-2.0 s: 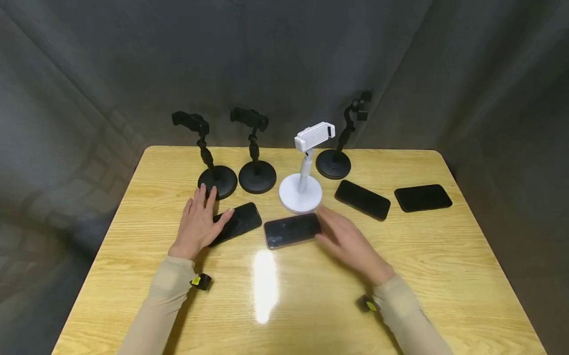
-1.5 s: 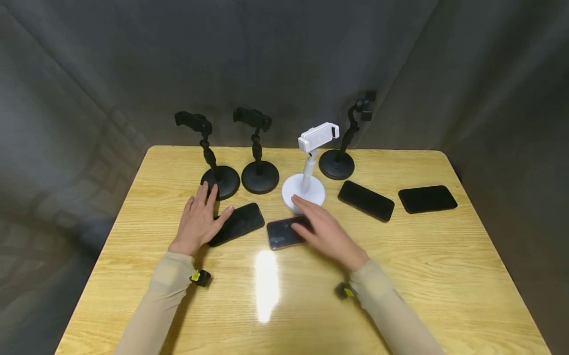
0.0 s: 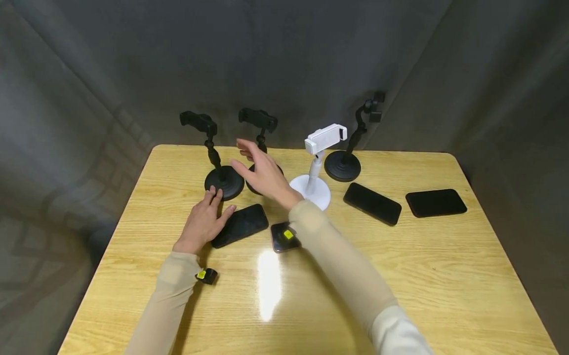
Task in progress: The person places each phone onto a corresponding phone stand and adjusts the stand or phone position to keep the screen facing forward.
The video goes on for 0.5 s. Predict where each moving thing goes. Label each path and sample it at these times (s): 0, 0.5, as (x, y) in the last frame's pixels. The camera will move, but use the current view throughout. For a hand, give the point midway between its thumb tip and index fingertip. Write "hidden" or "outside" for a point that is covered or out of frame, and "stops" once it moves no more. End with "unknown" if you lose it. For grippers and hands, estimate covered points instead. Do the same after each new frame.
right hand: (235, 150) (223, 138)

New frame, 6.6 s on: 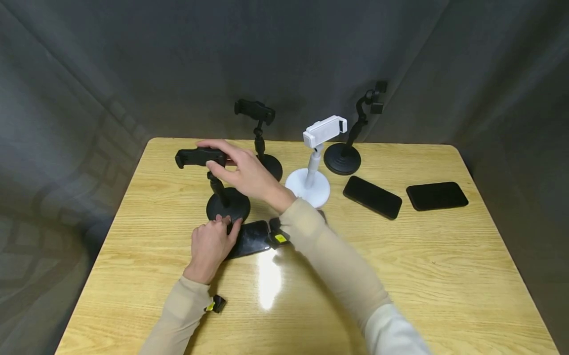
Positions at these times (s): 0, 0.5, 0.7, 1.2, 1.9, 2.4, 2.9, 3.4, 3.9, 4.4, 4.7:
black smartphone: (243, 240) (243, 240) (243, 240) (243, 240) (243, 240) (242, 242) (241, 243) (247, 243) (255, 245) (258, 250) (262, 253)
left hand: (235, 221) (234, 225) (233, 229) (235, 238) (235, 243) (233, 240) (229, 236) (234, 233) (244, 233) (253, 239) (261, 247)
right hand: (202, 153) (214, 159) (220, 174) (235, 210) (248, 231) (251, 241) (251, 240) (263, 240) (271, 241) (282, 241) (285, 245)

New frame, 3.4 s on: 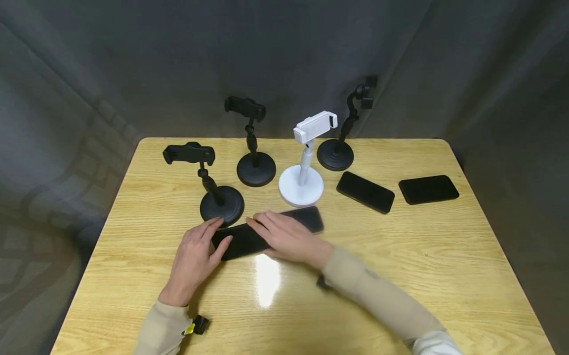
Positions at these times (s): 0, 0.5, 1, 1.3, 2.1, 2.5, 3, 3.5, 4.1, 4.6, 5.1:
black smartphone: (241, 241) (248, 243) (252, 247) (256, 250) (262, 252) (270, 247) (276, 241) (283, 237) (284, 231) stops
left hand: (227, 231) (238, 230) (246, 237) (255, 245) (264, 259) (269, 253) (274, 250) (281, 248) (282, 243) stops
right hand: (257, 238) (265, 239) (275, 237) (278, 242) (284, 236) (291, 222) (298, 217) (298, 213) (293, 213) stops

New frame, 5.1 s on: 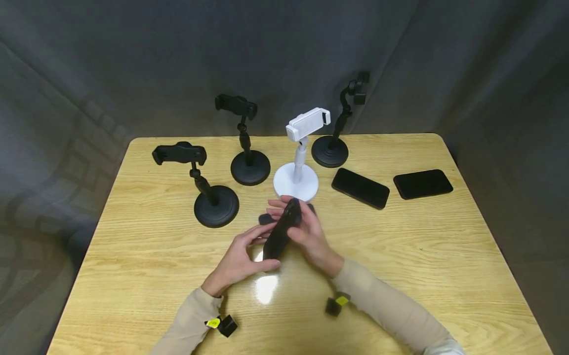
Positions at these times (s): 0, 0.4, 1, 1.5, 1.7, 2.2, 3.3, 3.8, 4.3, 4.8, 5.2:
black smartphone: (282, 232) (281, 232) (281, 235) (281, 237) (282, 237) (282, 237) (272, 226) (249, 213) (218, 183) (185, 168) (173, 159)
left hand: (281, 244) (276, 242) (240, 224) (222, 209) (211, 198) (181, 171) (159, 148) stops
right hand: (286, 213) (286, 212) (286, 216) (285, 218) (286, 219) (286, 219) (271, 212) (244, 200) (205, 172) (171, 156) (161, 145)

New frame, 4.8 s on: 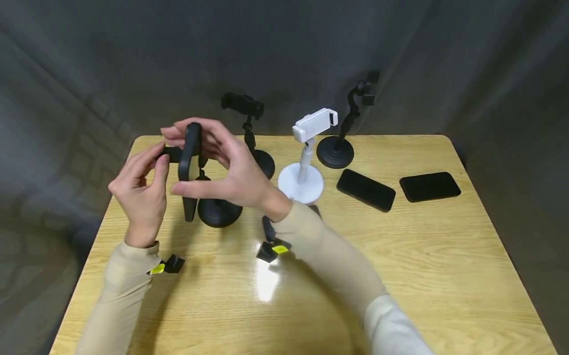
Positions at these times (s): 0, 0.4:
black smartphone: (190, 170) (179, 160)
right hand: (177, 157) (166, 145)

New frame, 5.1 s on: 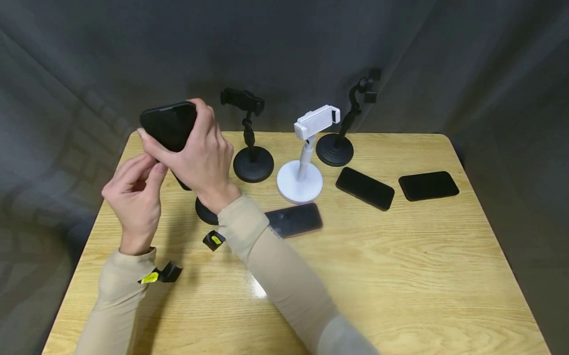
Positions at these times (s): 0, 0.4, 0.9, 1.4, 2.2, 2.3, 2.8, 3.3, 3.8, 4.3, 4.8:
left hand: (160, 155) (160, 154) (156, 153) (162, 154) (163, 150) (162, 149) (163, 148) (164, 150) (164, 150) (161, 161) (174, 178)
right hand: (166, 117) (164, 120) (199, 144) (208, 151) (209, 153) (207, 153) (206, 155) (208, 155) (208, 155) (213, 164) (225, 172)

